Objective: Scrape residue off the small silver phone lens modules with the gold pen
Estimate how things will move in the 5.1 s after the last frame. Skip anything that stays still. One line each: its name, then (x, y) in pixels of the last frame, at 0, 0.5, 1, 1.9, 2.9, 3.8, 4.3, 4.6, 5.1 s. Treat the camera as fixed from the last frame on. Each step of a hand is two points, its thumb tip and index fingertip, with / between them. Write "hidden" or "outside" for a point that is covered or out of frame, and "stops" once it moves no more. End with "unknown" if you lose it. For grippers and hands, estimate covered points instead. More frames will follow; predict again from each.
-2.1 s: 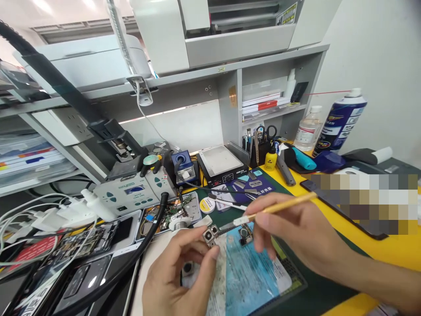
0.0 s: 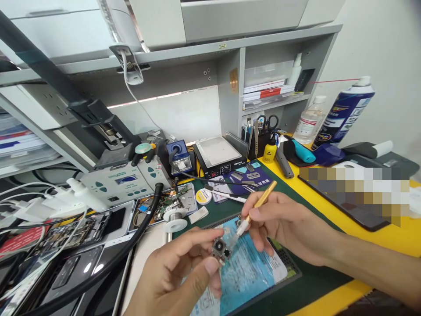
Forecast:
gold pen knife: (255, 209) (254, 213) (254, 218) (258, 217) (254, 225) (256, 221) (259, 219) (263, 215) (278, 221)
small silver dual-lens module: (220, 248) (222, 251) (222, 257) (217, 258) (223, 266) (220, 264) (216, 260) (217, 261) (220, 255)
left hand: (221, 254)/(223, 232) (226, 255)/(227, 236) (226, 265)/(228, 242) (214, 250)/(231, 243) (220, 252)/(231, 259) (217, 249)/(228, 254) (212, 243)/(225, 249) (213, 246)/(226, 249) (216, 253)/(231, 245)
right hand: (248, 214)/(245, 217) (245, 220)/(243, 223) (249, 225)/(245, 228) (253, 221)/(251, 225) (247, 233)/(244, 233) (251, 224)/(249, 226) (249, 210)/(257, 227) (256, 210)/(256, 226) (265, 220)/(259, 230)

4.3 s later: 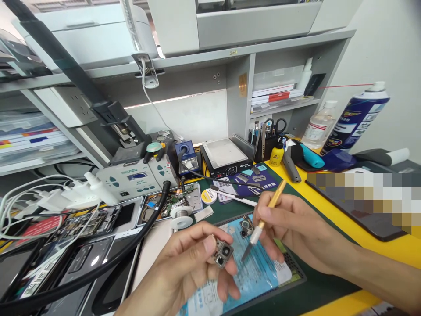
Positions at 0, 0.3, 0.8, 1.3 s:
gold pen knife: (265, 218) (269, 214) (283, 221) (282, 220)
left hand: (219, 238)/(230, 245) (220, 241)/(232, 245) (223, 247)/(237, 241) (226, 248)/(237, 239)
right hand: (255, 208)/(263, 225) (263, 209)/(262, 225) (271, 219)/(264, 229) (272, 219)/(266, 232)

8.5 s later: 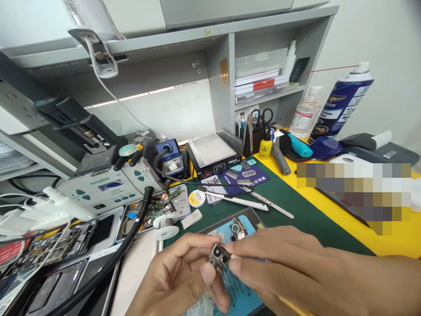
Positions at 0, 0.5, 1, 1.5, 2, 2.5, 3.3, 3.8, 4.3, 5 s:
gold pen knife: (288, 304) (289, 306) (292, 306) (314, 276) (309, 288) (301, 291) (308, 286) (315, 274) stops
right hand: (272, 296)/(237, 273) (276, 297)/(235, 272) (267, 282)/(235, 269) (252, 260)/(239, 260) (250, 269)/(239, 268) (243, 275)/(237, 272) (250, 271)/(240, 276) (252, 265)/(246, 275) (252, 267)/(249, 281) (253, 256)/(252, 278)

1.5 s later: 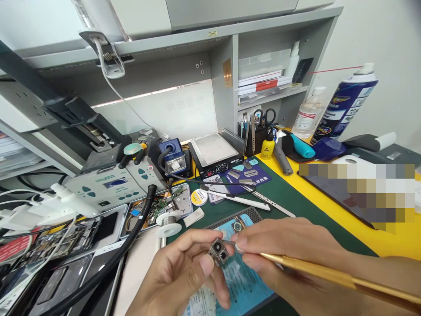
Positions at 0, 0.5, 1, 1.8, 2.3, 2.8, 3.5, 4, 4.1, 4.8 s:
gold pen knife: (316, 271) (311, 282) (303, 286) (310, 282) (317, 270) (318, 271) (318, 269) (318, 273) stops
left hand: (216, 255)/(225, 236) (217, 258)/(225, 238) (225, 262)/(227, 245) (221, 258)/(226, 240) unknown
right hand: (255, 255)/(242, 255) (253, 265)/(242, 263) (246, 270)/(240, 267) (252, 267)/(243, 271) (254, 261)/(249, 270) (254, 263)/(251, 276) (256, 252)/(255, 272) (255, 260)/(253, 278) (253, 260)/(252, 275) (256, 253)/(254, 269)

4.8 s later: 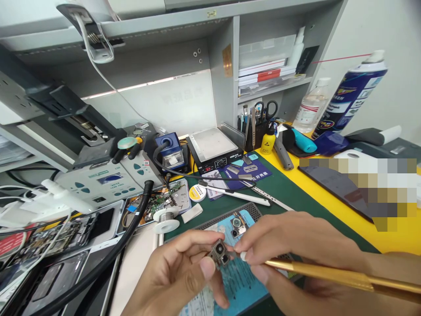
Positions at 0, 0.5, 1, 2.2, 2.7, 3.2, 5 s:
gold pen knife: (325, 274) (323, 282) (313, 296) (311, 294) (311, 294) (314, 286) (322, 255)
right hand: (257, 252)/(254, 269) (260, 253)/(255, 278) (258, 265)/(253, 287) (255, 258)/(249, 280) (259, 260)/(255, 282) (256, 265)/(251, 279) (257, 252)/(257, 258)

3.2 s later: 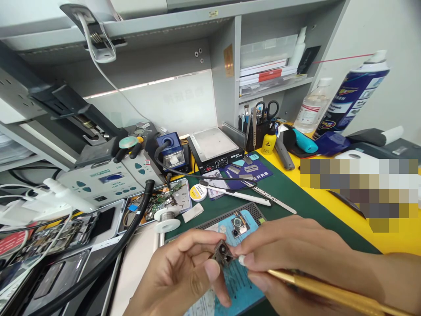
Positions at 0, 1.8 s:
gold pen knife: (316, 286) (324, 255)
right hand: (257, 265)/(252, 278) (258, 252)/(259, 258)

